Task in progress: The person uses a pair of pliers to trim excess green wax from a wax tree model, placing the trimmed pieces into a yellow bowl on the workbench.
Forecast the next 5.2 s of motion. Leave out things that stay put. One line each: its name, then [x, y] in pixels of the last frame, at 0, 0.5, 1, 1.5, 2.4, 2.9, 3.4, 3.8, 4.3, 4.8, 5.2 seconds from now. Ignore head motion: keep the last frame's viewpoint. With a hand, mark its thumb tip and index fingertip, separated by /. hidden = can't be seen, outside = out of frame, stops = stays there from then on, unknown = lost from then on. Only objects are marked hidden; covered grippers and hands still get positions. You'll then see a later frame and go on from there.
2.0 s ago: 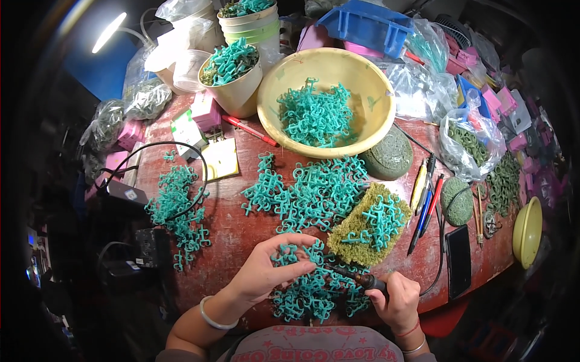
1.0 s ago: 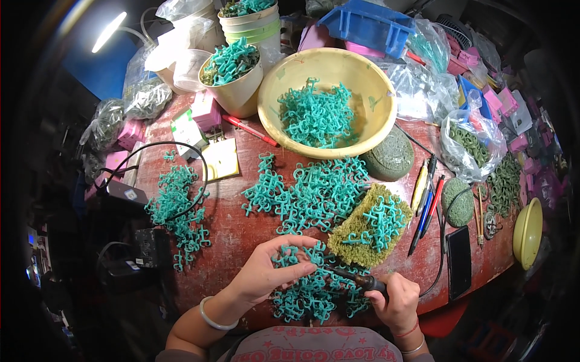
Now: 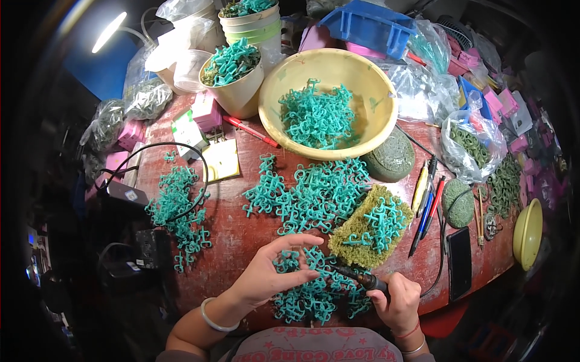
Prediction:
black soldering iron: [367, 281] [361, 285] [360, 285] [393, 278] [360, 284] [361, 284] [360, 284] [362, 283] [389, 278] [361, 285] [360, 285]
right hand: [360, 293]/[383, 287] [355, 297]/[377, 290] [354, 296]/[377, 289] [388, 290]/[410, 288] [354, 295]/[376, 288] [355, 295]/[377, 288] [354, 294]/[376, 288] [356, 294]/[379, 289] [385, 290]/[405, 287] [354, 296]/[377, 290] [354, 296]/[377, 289]

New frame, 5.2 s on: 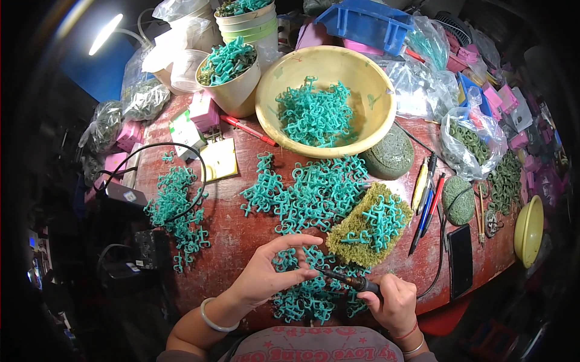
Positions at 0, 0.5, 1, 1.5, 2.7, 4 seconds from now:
black soldering iron: [360, 284] [362, 284] [363, 283] [393, 278] [385, 278] [353, 261]
green wax tree piece: [313, 259] [313, 258] [313, 258] [311, 254] [290, 232] [289, 236]
left hand: [311, 280]/[319, 243] [312, 280]/[319, 243] [312, 279]/[318, 242] [313, 274]/[316, 237] [297, 256]/[303, 251] [310, 284]/[311, 280]
right hand: [353, 295]/[377, 288] [355, 294]/[377, 288] [356, 295]/[378, 288] [388, 288]/[409, 289] [380, 288]/[398, 284] [332, 289]/[349, 274]

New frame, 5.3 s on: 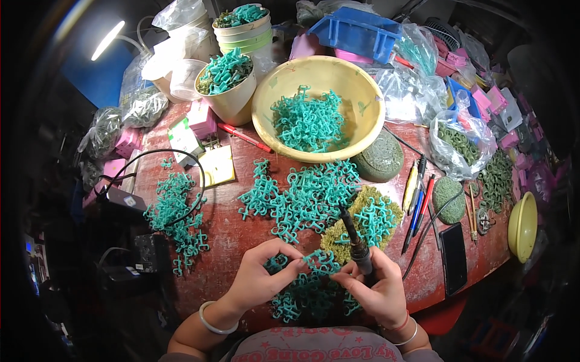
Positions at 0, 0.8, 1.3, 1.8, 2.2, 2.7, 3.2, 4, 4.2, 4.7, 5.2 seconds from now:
black soldering iron: [360, 252] [352, 265] [389, 279] [381, 281] [382, 277] [377, 281] [383, 279] [370, 281] [380, 280] [362, 285] [371, 282]
green wax tree piece: [320, 263] [321, 286] [314, 265] [311, 259] [312, 260] [312, 260] [311, 259] [303, 254] [302, 254] [306, 259] [303, 256]
left hand: [301, 263]/[299, 262] [309, 294]/[312, 286] [311, 281]/[316, 251] [310, 274]/[313, 242] [310, 276]/[314, 243] [306, 272]/[313, 243] [307, 273]/[312, 243] [307, 272]/[308, 238] [307, 271]/[308, 238] [307, 274]/[314, 245] [306, 272]/[310, 243]
right hand: [338, 279]/[354, 274] [334, 287]/[347, 278] [382, 290]/[398, 281] [378, 289]/[393, 278] [381, 286]/[398, 282] [372, 290]/[390, 286] [379, 288]/[399, 284] [367, 290]/[384, 284] [377, 289]/[394, 283] [359, 294]/[379, 287] [365, 292]/[384, 287]

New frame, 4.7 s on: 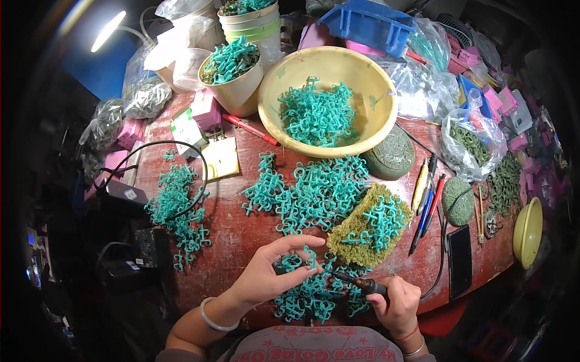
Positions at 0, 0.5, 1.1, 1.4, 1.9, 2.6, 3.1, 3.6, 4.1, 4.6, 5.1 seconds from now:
black soldering iron: [367, 285] [376, 283] [386, 275] [384, 275] [381, 276] [386, 278] [388, 275] [391, 277] [375, 277] [381, 282] [387, 278]
green wax tree piece: hidden hidden hidden hidden [327, 268] [316, 253] [318, 252] [321, 254] [321, 254] [310, 262] [312, 264]
left hand: [312, 273]/[320, 243] [311, 272]/[316, 241] [309, 272]/[304, 261] [324, 279]/[324, 265] [322, 277]/[324, 269] [313, 270]/[306, 256] [314, 269]/[307, 249] [316, 268]/[309, 249] [313, 269]/[310, 246] [315, 276]/[322, 251] [317, 278]/[315, 254]
right hand: [364, 295]/[384, 287] [370, 293]/[389, 288] [382, 284]/[398, 281] [381, 285]/[396, 281] [378, 286]/[395, 282] [384, 288]/[402, 284] [386, 285]/[405, 283] [387, 286]/[405, 284] [367, 288]/[387, 283] [375, 290]/[392, 285] [384, 289]/[403, 286]

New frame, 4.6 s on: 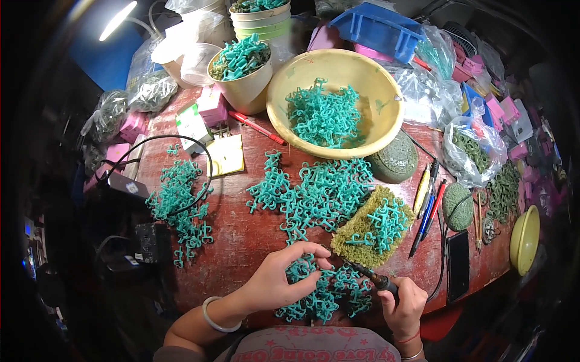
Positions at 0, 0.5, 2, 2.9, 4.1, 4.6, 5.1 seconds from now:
black soldering iron: [381, 282] [387, 280] [352, 269] [370, 264] [367, 281] [363, 282] hidden
green wax tree piece: [313, 262] [315, 263] [329, 275] [331, 276] [323, 265] stops
left hand: [317, 275]/[325, 250] [319, 277]/[318, 253] [321, 288]/[325, 270] [315, 274]/[314, 269] [320, 278]/[328, 255] [314, 278]/[329, 252] [315, 278]/[329, 253]
right hand: [375, 291]/[392, 287] [384, 290]/[402, 288] [337, 280]/[356, 273] [345, 285]/[363, 278] [363, 291]/[382, 286] [358, 291]/[378, 287] unknown

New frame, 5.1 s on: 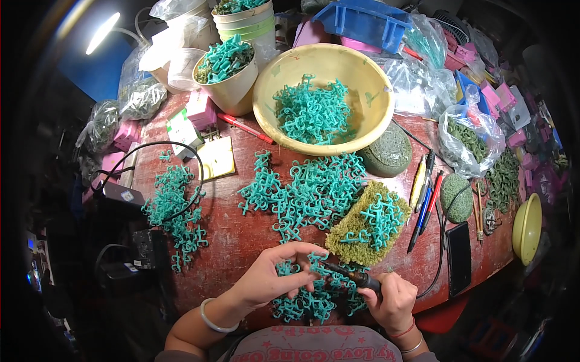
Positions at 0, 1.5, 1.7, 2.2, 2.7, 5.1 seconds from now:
black soldering iron: hidden [360, 280] [360, 280] [388, 274] [388, 275] [382, 282]
green wax tree piece: [317, 264] [316, 265] [317, 265] [306, 257] hidden hidden
left hand: [311, 278]/[325, 252] [311, 278]/[323, 253] [313, 278]/[322, 254] [309, 274]/[314, 252] [304, 263]/[304, 253] [313, 274]/[316, 254]

